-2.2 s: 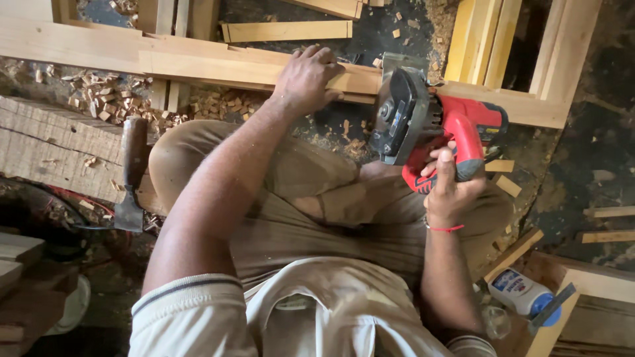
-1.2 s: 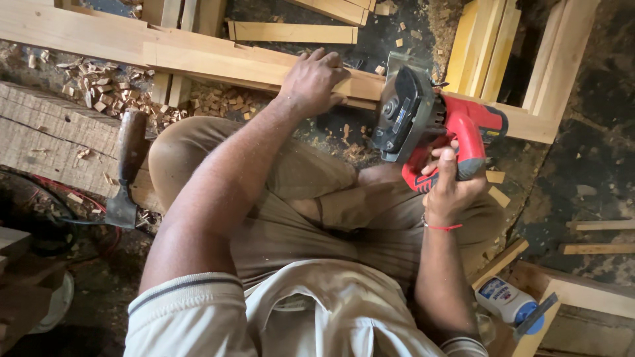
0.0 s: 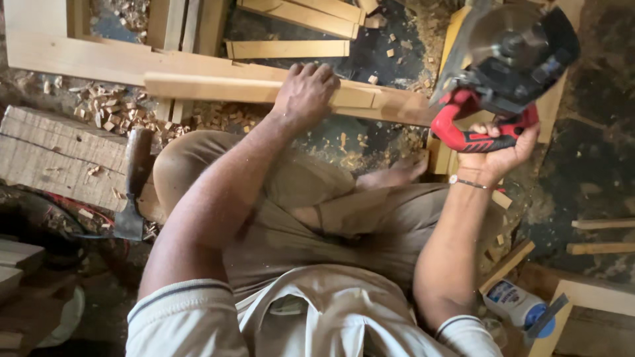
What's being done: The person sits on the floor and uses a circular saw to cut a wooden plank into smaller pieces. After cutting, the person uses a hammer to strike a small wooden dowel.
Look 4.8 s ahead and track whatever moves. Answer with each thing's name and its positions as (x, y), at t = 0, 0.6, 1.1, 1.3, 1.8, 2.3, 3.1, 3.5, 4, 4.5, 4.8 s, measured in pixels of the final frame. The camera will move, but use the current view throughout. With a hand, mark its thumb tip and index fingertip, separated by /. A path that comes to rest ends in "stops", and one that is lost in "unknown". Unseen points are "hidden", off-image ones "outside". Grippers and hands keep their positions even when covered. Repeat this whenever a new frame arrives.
red and black circular saw: (501, 79) (511, 91) (509, 91) (502, 90) (510, 95) (509, 84) (442, 135) (437, 137) (431, 134) (429, 129) (428, 126)
narrow wooden strip with pencil marks: (263, 91) (264, 87) (253, 46) (251, 68) (265, 78) (268, 83) (269, 81) (270, 84) (267, 84) stops
left hand: (333, 113)/(336, 87) (309, 96)/(301, 72) (246, 37)/(245, 50) (240, 63)/(236, 79) (291, 75)/(262, 58) (332, 104)/(338, 75) (337, 105)/(340, 78) (339, 108)/(339, 81) stops
right hand: (540, 126)/(517, 111) (531, 138)/(516, 129) (523, 137)/(509, 133) (522, 132)/(508, 128) (528, 134)/(514, 125) (537, 132)/(515, 123) (460, 161)/(465, 148) (447, 163)/(452, 153) (443, 161)/(448, 150) (442, 155)/(448, 145) (440, 150)/(445, 144)

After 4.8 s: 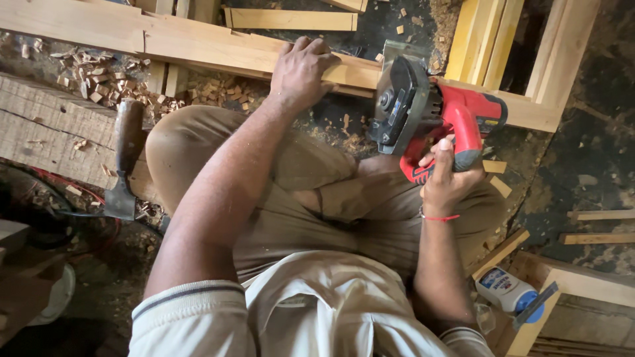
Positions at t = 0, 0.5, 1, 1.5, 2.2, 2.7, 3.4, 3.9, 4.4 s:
red and black circular saw: (435, 112) (435, 106) (435, 96) (440, 69) (605, 158) (579, 194) (557, 205) (559, 198) (572, 197)
narrow wooden strip with pencil marks: (260, 58) (259, 58) (255, 59) (254, 60) (305, 66) (340, 70) (521, 108) (491, 66) outside
large rectangular wooden frame: (260, 48) (260, 48) (260, 48) (260, 48) (260, 48) (260, 48) (260, 48) (260, 48) (318, 46)
left hand: (336, 90)/(338, 60) (336, 92)/(336, 60) (336, 93)/(338, 63) (330, 95)/(335, 65) (250, 51)/(271, 27) (256, 74)/(245, 39) (435, 80)/(422, 52) (404, 76)/(386, 43) outside
right hand: (446, 138)/(451, 132) (446, 132)/(456, 121) (454, 118)/(462, 100) (460, 85)/(468, 74) outside/(622, 188) (615, 224)/(607, 222) (589, 225)/(586, 207) (593, 225)/(587, 203) (452, 113)/(473, 95)

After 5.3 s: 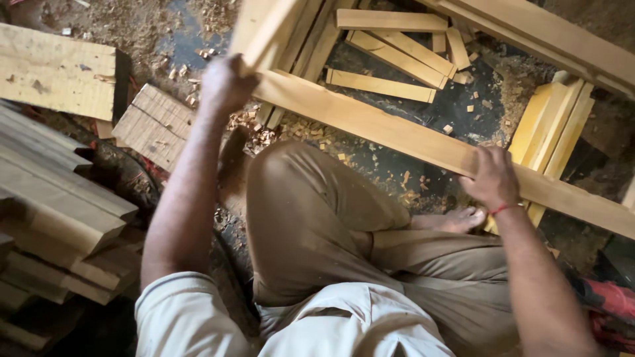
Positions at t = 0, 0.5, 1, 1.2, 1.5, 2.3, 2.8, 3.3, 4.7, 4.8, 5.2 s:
narrow wooden strip with pencil marks: (273, 28) (263, 42) (270, 34) (293, 29) (297, 37) (378, 109) (378, 109) (282, 16) outside (278, 4) (287, 29)
large rectangular wooden frame: (437, 147) (454, 151) (451, 142) (316, 87) stops
left hand: (258, 75)/(241, 58) (274, 63)/(252, 45) (284, 50)/(267, 38) (301, 43)/(287, 32) (306, 51)/(284, 38) (339, 247)/(317, 210) (290, 268)/(232, 231) (286, 57)/(261, 48) (296, 46)/(244, 25) (293, 43)/(249, 27) (293, 26)/(274, 34)
right hand: (461, 179)/(478, 146) (425, 173)/(443, 135) (372, 158)/(374, 123) (373, 149)/(372, 108) (477, 102)/(493, 55) (530, 196)/(531, 176) (581, 195)/(598, 176) (508, 158)/(522, 147) (487, 134)/(514, 125) (482, 128)/(507, 116) (472, 119)/(499, 105)

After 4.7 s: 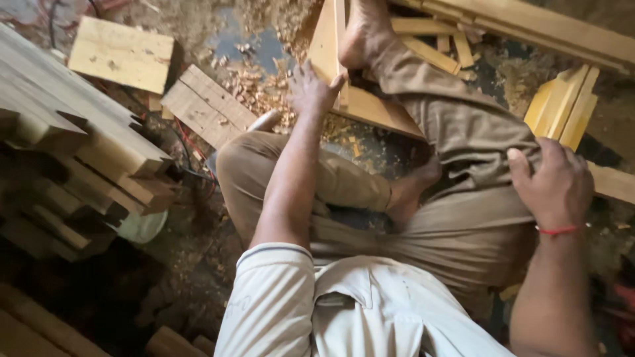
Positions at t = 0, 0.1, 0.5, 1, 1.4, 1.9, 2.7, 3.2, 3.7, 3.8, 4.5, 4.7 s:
narrow wooden strip with pencil marks: (341, 40) (338, 45) (340, 61) hidden hidden hidden (344, 76) (333, 67) (310, 70) (320, 67) stops
wide chisel with round wooden handle: (260, 124) (260, 124) (260, 124) (260, 124) (260, 124) (260, 124) (260, 124) (260, 124) (260, 124) (261, 119) (267, 88) (276, 88)
dark tapered wooden mallet: hidden hidden hidden hidden hidden hidden hidden outside (554, 200) (522, 176) (400, 191) (398, 193)
left hand: (344, 78)/(301, 60) (343, 75)/(306, 62) (344, 63)/(326, 68) (317, 87)/(303, 84) (341, 88)/(327, 85) (332, 93)/(317, 90) (346, 96)/(333, 89) (351, 86)/(325, 79) (329, 96)/(310, 90) (311, 103)/(292, 97) (272, 72)/(264, 76) unknown
right hand: (514, 155)/(538, 149) (510, 150)/(532, 141) (501, 141)/(525, 131) (533, 250)/(546, 246) (456, 231)/(461, 218) (535, 349)/(561, 349) (523, 324)/(561, 325) (568, 330)/(629, 341) (549, 201)/(583, 192) (535, 180)/(532, 160) (387, 177)/(381, 178) (387, 180)/(383, 177)

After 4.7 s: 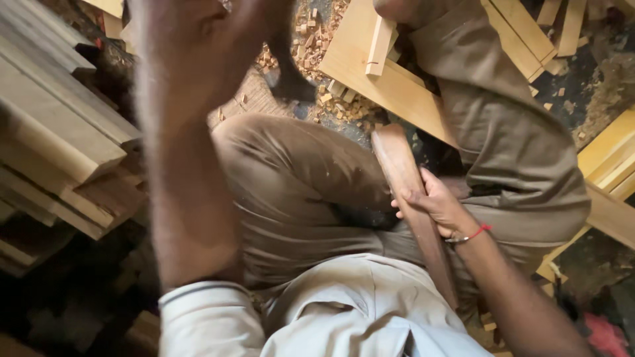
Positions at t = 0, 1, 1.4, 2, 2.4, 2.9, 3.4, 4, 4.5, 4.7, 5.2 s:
narrow wooden strip with pencil marks: (380, 42) hidden hidden hidden hidden hidden (376, 29) (413, 32) outside outside hidden
wide chisel with round wooden handle: (278, 22) (369, 66) (399, 68) (392, 70) (378, 63) (357, 53) (473, 188) (526, 255) (507, 161) (482, 138) (423, 76)
dark tapered wooden mallet: (415, 203) (413, 206) (518, 185) (561, 124) (478, 103) (555, 129) (503, 217) (556, 285) (530, 189) (504, 169) (522, 134)
right hand: (407, 190)/(400, 172) (398, 201)/(403, 171) (506, 258)/(482, 189) (511, 146)/(557, 82) (510, 149)/(575, 109) (488, 190)/(559, 131) (511, 247)/(441, 213) (562, 318)/(488, 253) (545, 214)/(495, 168) (516, 183)/(472, 147) (515, 177)/(479, 125)

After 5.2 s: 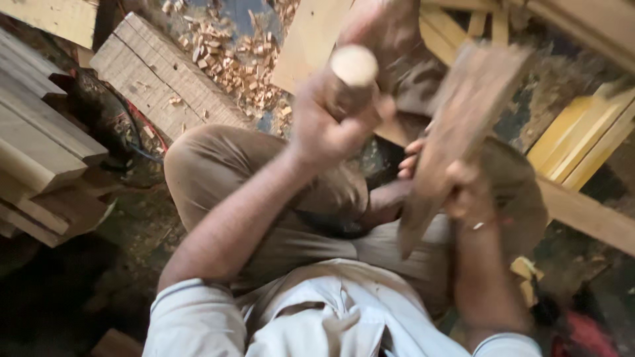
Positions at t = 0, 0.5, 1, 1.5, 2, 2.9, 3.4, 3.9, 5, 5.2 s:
wide chisel with round wooden handle: (351, 81) (342, 101) (345, 101) (394, 81) (390, 85) (379, 89) (363, 90) (376, 83) (379, 89) (376, 90)
dark tapered wooden mallet: (458, 134) (470, 132) (460, 129) (550, 139) (569, 133) (467, 114) (469, 178) (547, 166) (567, 152) (468, 120)
left hand: (380, 107)/(370, 92) (386, 109)/(370, 92) (387, 109)/(369, 100) (425, 94)/(410, 66) (414, 101)/(403, 72) (399, 103)/(396, 76) (402, 96)/(382, 97) (413, 90)/(394, 82) (406, 102)/(394, 92) (408, 102)/(391, 77)
right hand: (454, 170)/(425, 130) (471, 158)/(443, 143) (454, 160)/(433, 138) (499, 162)/(517, 120) (490, 164)/(554, 93) (466, 181)/(501, 113) (463, 230)/(437, 194) (469, 230)/(498, 204) (524, 188)/(570, 136) (493, 184)/(533, 132)

